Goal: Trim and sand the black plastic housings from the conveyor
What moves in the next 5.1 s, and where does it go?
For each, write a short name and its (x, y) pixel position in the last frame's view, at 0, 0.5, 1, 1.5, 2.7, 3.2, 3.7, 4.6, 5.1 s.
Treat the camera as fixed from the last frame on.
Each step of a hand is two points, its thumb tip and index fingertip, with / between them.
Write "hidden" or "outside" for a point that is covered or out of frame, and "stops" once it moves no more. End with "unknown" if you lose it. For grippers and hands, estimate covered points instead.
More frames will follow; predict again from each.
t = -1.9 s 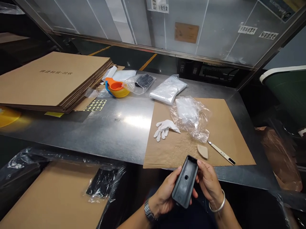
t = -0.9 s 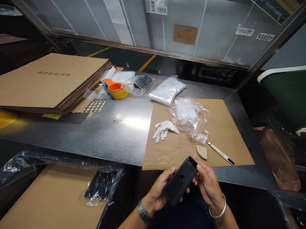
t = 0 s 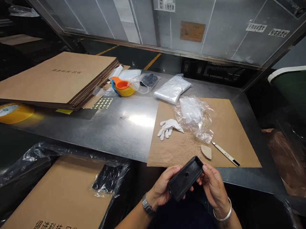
black plastic housing: (185, 178) (186, 178) (187, 181) (187, 181) (166, 161) (163, 163) (163, 162) (155, 164) (151, 168)
cream utility knife: (225, 154) (225, 154) (225, 154) (225, 154) (223, 175) (184, 203) (183, 202) (183, 193) (178, 196)
left hand: (181, 165)/(191, 173) (182, 166)/(192, 172) (183, 169)/(192, 174) (182, 170)/(192, 173) (156, 151)/(171, 148) (151, 154)/(168, 148) (150, 155)/(168, 149) (140, 165)/(157, 150) (134, 175)/(151, 154)
right hand: (202, 165)/(196, 166) (204, 164)/(197, 170) (205, 163)/(196, 166) (203, 161)/(197, 168) (221, 166)/(218, 170) (179, 196)/(179, 211) (177, 196)/(182, 213) (187, 196)/(179, 188) (186, 196)/(177, 187)

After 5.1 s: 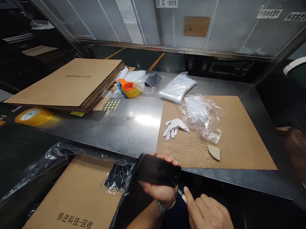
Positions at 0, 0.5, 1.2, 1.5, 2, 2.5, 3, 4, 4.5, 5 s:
black plastic housing: (158, 170) (160, 171) (170, 162) (179, 166) (179, 165) (182, 167) (189, 173) (180, 165) (175, 167) (176, 168)
cream utility knife: (186, 200) (188, 200) (199, 192) (194, 195) (206, 188) (199, 208) (204, 213) (214, 181) (209, 195) (210, 195)
left hand: (141, 177)/(157, 155) (145, 175)/(159, 156) (158, 154)/(173, 148) (169, 155)/(184, 158) (170, 154)/(185, 157) (174, 154)/(189, 159) (184, 156)/(198, 167) (173, 153)/(187, 157) (163, 158)/(181, 157) (164, 160)/(182, 160)
right hand: (194, 200)/(185, 190) (195, 201)/(187, 189) (199, 193)/(190, 192) (187, 191)/(181, 194) (195, 183)/(200, 196) (194, 201)/(184, 192) (194, 199)/(192, 202) (204, 186)/(202, 174) (202, 194)/(197, 182) (202, 193)/(197, 182)

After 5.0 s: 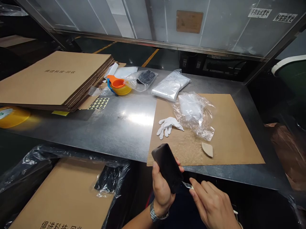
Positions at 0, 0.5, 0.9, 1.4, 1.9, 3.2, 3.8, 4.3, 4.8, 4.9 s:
black plastic housing: (168, 167) (170, 167) (172, 167) (173, 167) (170, 166) (192, 188) (192, 186) (189, 181) stops
cream utility knife: (201, 193) (201, 192) (201, 190) (201, 191) (196, 198) (204, 166) (207, 171) (201, 177) (220, 177) (217, 173)
left hand: (155, 160)/(175, 159) (157, 158)/(175, 160) (163, 154)/(178, 155) (165, 155)/(181, 161) (159, 159)/(178, 158) (188, 167)/(205, 195) (188, 166)/(201, 182) (184, 162)/(196, 169) (185, 162)/(201, 187) (186, 163)/(202, 191)
right hand: (195, 191)/(189, 180) (194, 189)/(191, 177) (196, 188)/(199, 195) (193, 187)/(198, 194) (188, 185)/(190, 206) (195, 166)/(196, 157) (197, 170)/(196, 160) (191, 188)/(196, 157) (210, 167)/(207, 152) (208, 162)/(203, 149)

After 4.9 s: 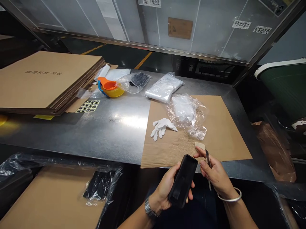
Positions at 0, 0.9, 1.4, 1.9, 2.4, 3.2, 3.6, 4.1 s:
black plastic housing: (183, 181) (182, 158) (184, 145) (184, 145) (184, 147) (183, 147) (185, 170) (182, 166)
cream utility knife: (208, 169) (220, 145) stops
small clear plastic bag: hidden hidden hidden (188, 118) (189, 120) (173, 137) (174, 143) (174, 145)
left hand: (180, 162)/(195, 187) (180, 149)/(184, 153) (183, 141)/(180, 134) (179, 139)/(177, 132) (190, 122)/(191, 123) (167, 136)/(171, 132) (168, 148)/(172, 146) (173, 158)/(177, 155)
right hand: (200, 159)/(196, 147) (219, 143)/(216, 138) (203, 128)/(200, 127) (186, 122)/(186, 120) (190, 120)/(192, 122) (187, 145)/(188, 145) (190, 171)/(189, 176) (190, 171)/(187, 170)

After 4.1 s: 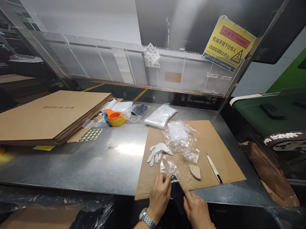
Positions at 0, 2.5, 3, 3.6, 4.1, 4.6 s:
black plastic housing: (272, 111) (272, 111) (262, 110) (171, 179) (176, 199) hidden
beige wedge-shaped sanding pad: (195, 172) hidden hidden (196, 168) (187, 189) (176, 209)
right hand: (186, 198)/(183, 198) outside (260, 108)/(262, 104) (192, 174)/(189, 164) (191, 194)/(182, 177) (186, 218)/(176, 198)

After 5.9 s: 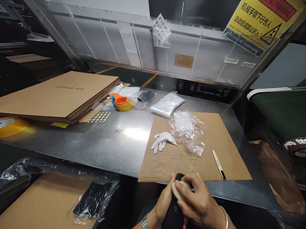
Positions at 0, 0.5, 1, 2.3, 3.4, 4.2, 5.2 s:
black plastic housing: (176, 202) (181, 197) (176, 188) (179, 203) (172, 192) (162, 174) (161, 175)
cream utility knife: (218, 163) (218, 163) (218, 163) (218, 163) (217, 159) (180, 207) (176, 218)
beige wedge-shaped sanding pad: (181, 190) (189, 180) (171, 209) (198, 163) stops
left hand: (174, 173)/(189, 197) (177, 173)/(186, 169) (174, 166)/(184, 177) (184, 193)/(186, 183) (169, 169)/(182, 178) (149, 157)/(165, 160) (148, 160)/(162, 158)
right hand: (186, 198)/(177, 182) (188, 188)/(182, 174) (178, 211)/(171, 192) (188, 182)/(183, 177) (213, 159)/(213, 159) (177, 205)/(175, 216) (170, 207)/(172, 228)

